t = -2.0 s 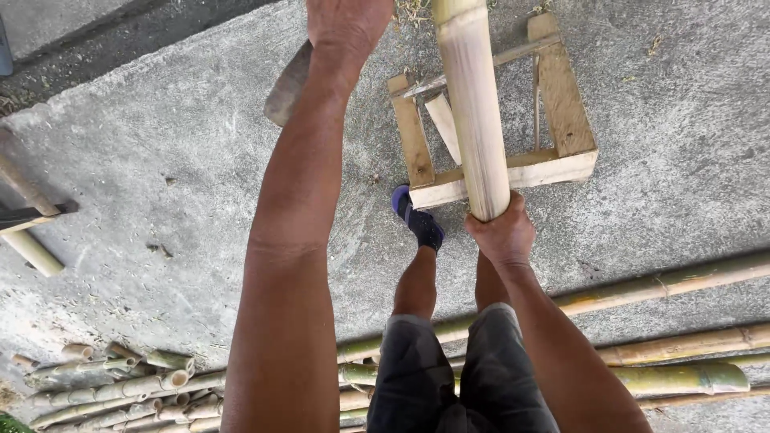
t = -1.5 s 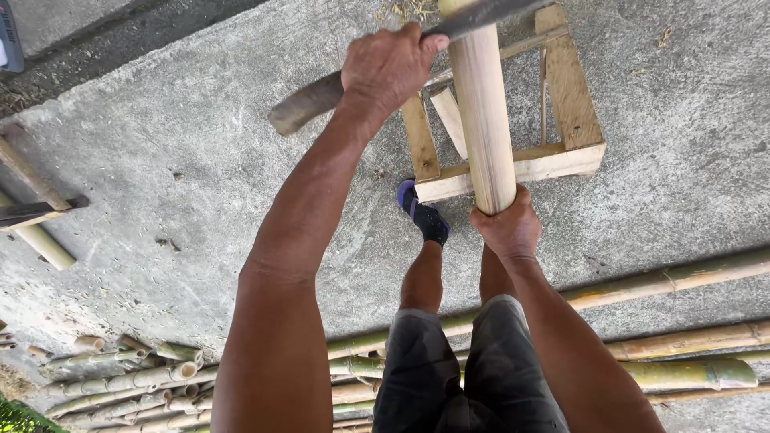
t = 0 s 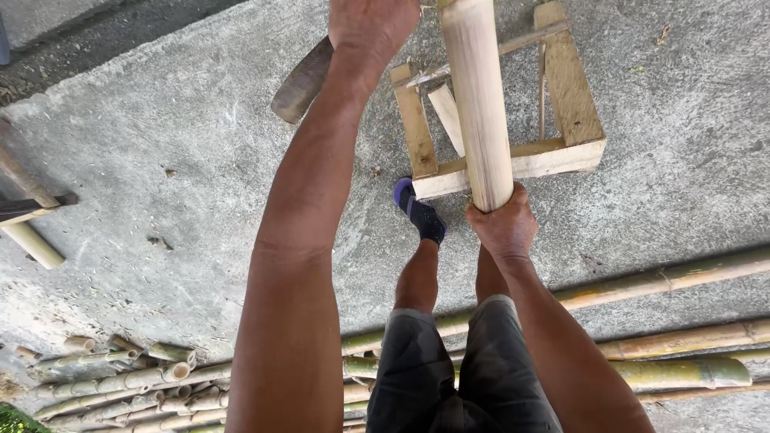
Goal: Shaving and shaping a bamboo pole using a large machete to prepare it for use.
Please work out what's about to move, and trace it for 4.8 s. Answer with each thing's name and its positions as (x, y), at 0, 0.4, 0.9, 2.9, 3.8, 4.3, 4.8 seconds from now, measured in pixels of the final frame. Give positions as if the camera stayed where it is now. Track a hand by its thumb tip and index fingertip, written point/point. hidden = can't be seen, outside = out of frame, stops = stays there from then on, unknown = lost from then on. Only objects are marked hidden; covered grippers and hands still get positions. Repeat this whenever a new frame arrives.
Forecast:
machete with long wooden handle: (303, 82) (310, 89) (459, 12) hidden (324, 95) (322, 76) (384, 75)
left hand: outside/(404, 2) (430, 1)/outside (450, 14)/(423, 18) unknown

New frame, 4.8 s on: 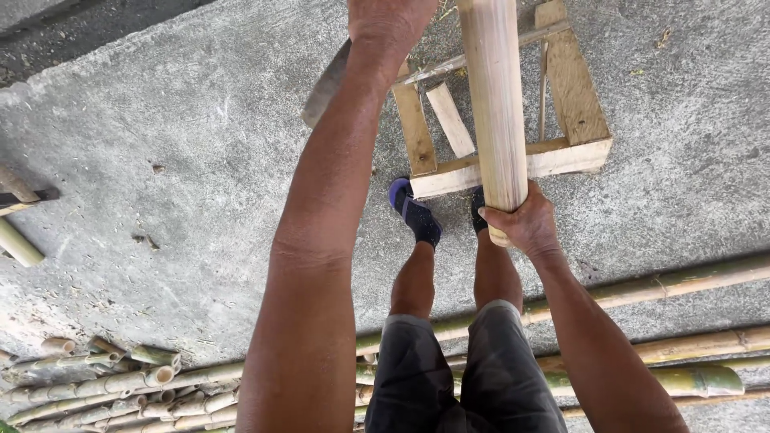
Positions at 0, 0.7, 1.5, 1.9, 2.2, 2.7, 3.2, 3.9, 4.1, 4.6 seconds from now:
machete with long wooden handle: (391, 69) (494, 70) (493, 44) (316, 76) (317, 85) (329, 85) (338, 97) (329, 78) (345, 105) (512, 55)
shaved pale bamboo pole: (497, 102) (503, 107) (495, 102) (486, 88) (485, 93) (493, 99) stops

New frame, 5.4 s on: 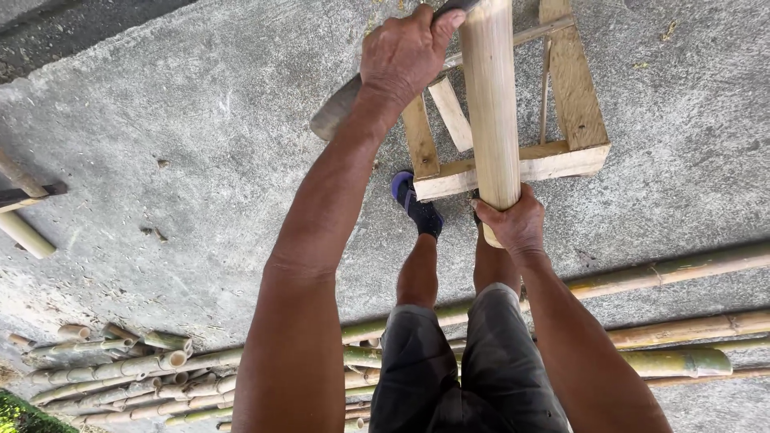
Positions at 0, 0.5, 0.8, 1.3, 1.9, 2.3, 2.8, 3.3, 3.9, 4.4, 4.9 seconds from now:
machete with long wooden handle: (337, 108) (333, 100) (322, 89) (318, 75) (482, 28) (450, 193) (353, 333) (374, 338) (351, 336) (356, 330) (341, 300)
shaved pale bamboo pole: (493, 102) (496, 105) (494, 104) (493, 100) (492, 108) (493, 96) (463, 110) (487, 104) (487, 104) (487, 104) (502, 113)
left hand: (451, 11)/(428, 20) (450, 28)/(429, 26) (449, 3)/(428, 12) (436, 6)/(429, 16) (469, 45)/(441, 49) (418, 247)/(405, 249) (367, 374)/(369, 394) (386, 363)/(390, 375) (368, 357)/(371, 362) (368, 345)/(372, 354) (351, 325)/(353, 336)
right hand: (476, 202)/(510, 190) (477, 201)/(511, 190) (477, 196)/(514, 184) (476, 194)/(514, 186) (478, 193)/(516, 182) (481, 187)/(519, 179) (462, 118)/(515, 75) (525, 113)/(538, 104) (633, 271)/(636, 271) (583, 251)/(604, 243) (491, 228)/(551, 204)

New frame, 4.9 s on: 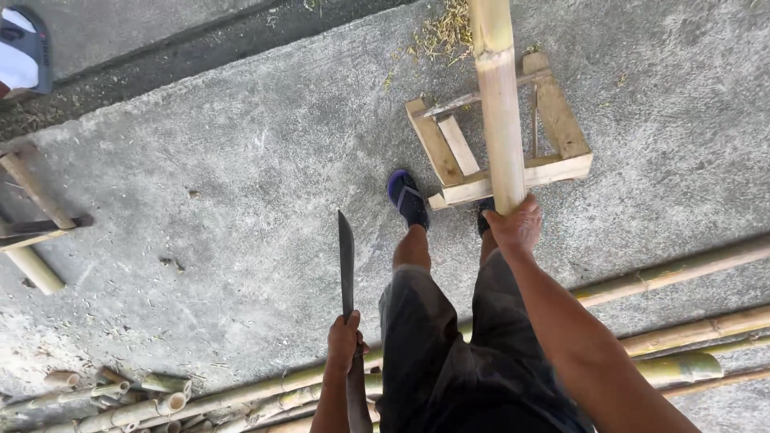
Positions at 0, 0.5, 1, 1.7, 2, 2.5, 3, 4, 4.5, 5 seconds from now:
machete with long wooden handle: (348, 289) (353, 274) (375, 216) (420, 201) (421, 198) (423, 194) (431, 157) (485, 27) (500, 65) (491, 51)
shaved pale bamboo pole: (499, 102) (510, 118) (501, 119) (499, 118) (499, 113) (506, 114) (512, 114) (518, 103) stops
left hand: (357, 312)/(357, 324) (362, 300)/(360, 311) (388, 256)/(391, 268) (421, 243)/(425, 258) (423, 241)/(424, 257) (423, 237)/(424, 253) (424, 204)/(427, 223) (473, 55)/(448, 71) (473, 76)/(450, 94) (467, 55)/(445, 68)
right hand: (484, 215)/(532, 194) (498, 234)/(533, 218) (488, 237)/(507, 218) (482, 209)/(521, 177) (484, 207)/(515, 172) (493, 204)/(530, 163) (496, 200)/(530, 167) stops

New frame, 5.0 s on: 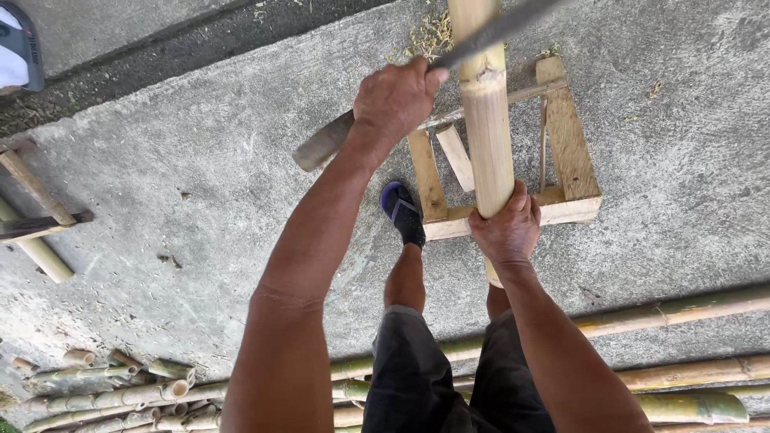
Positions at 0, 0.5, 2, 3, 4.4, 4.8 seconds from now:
machete with long wooden handle: (463, 51) (446, 35) (463, 45) (471, 57) (465, 47) (457, 46)
left hand: (434, 59)/(415, 70) (445, 63)/(427, 68) (452, 76)/(436, 92) (453, 72)/(438, 90) stops

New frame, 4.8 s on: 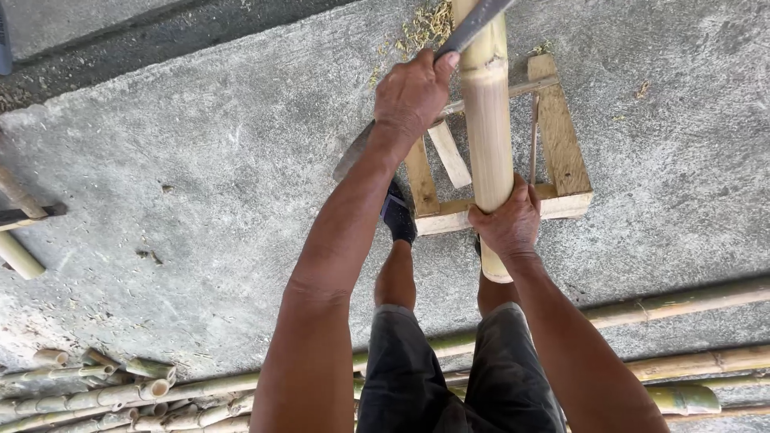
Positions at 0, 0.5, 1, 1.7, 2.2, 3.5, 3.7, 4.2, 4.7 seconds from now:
machete with long wooden handle: (460, 40) (480, 53) (470, 47) (473, 55) (446, 37) (484, 57) (463, 36) (482, 42) (465, 36)
left hand: (456, 64)/(437, 83) (460, 74)/(438, 86) (451, 63)/(432, 80) (451, 80)/(438, 93) (441, 57)/(428, 73) (452, 75)/(432, 87) (444, 56)/(429, 75) (456, 65)/(431, 63) (450, 58)/(434, 74)

